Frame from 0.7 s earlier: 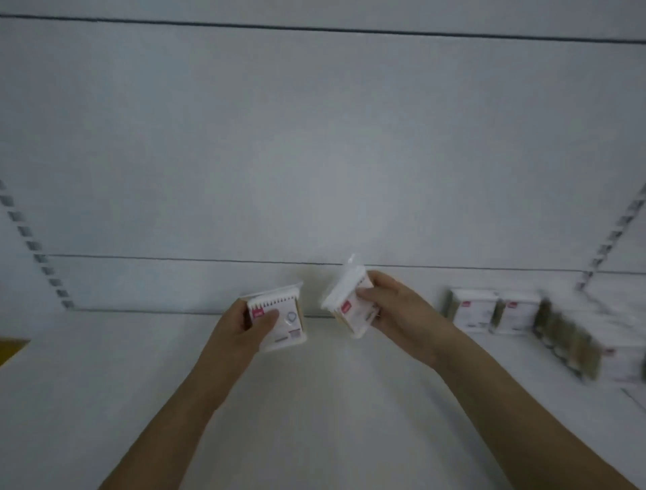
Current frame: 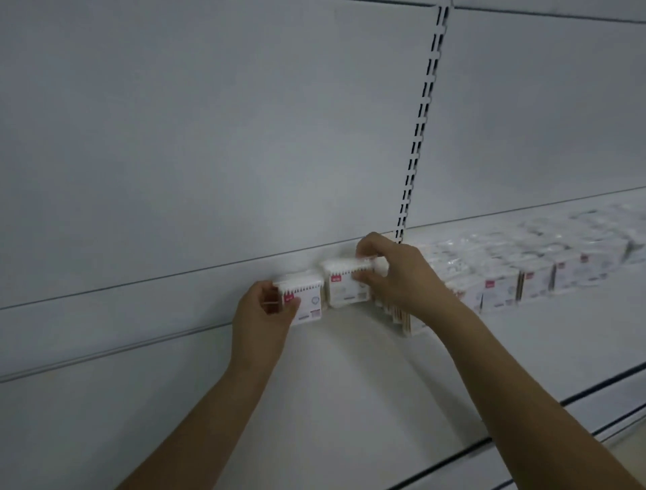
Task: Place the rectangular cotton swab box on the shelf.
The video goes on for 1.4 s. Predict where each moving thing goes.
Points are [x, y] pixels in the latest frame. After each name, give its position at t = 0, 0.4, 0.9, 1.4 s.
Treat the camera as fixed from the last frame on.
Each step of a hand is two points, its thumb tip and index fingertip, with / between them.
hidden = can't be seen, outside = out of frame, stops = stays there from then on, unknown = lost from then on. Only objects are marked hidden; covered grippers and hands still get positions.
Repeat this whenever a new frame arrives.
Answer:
white cotton swab box with red logo: [301, 300] [306, 302] [303, 304] [364, 310]
white cotton swab box with red logo: [348, 283] [348, 296] [352, 289] [397, 282]
left hand: [296, 300]/[284, 290] [306, 306]/[292, 293] [307, 314]/[295, 298] [370, 317]/[344, 293]
right hand: [357, 275]/[359, 261] [347, 304]/[348, 266] [344, 284]/[344, 261] [420, 271]/[409, 260]

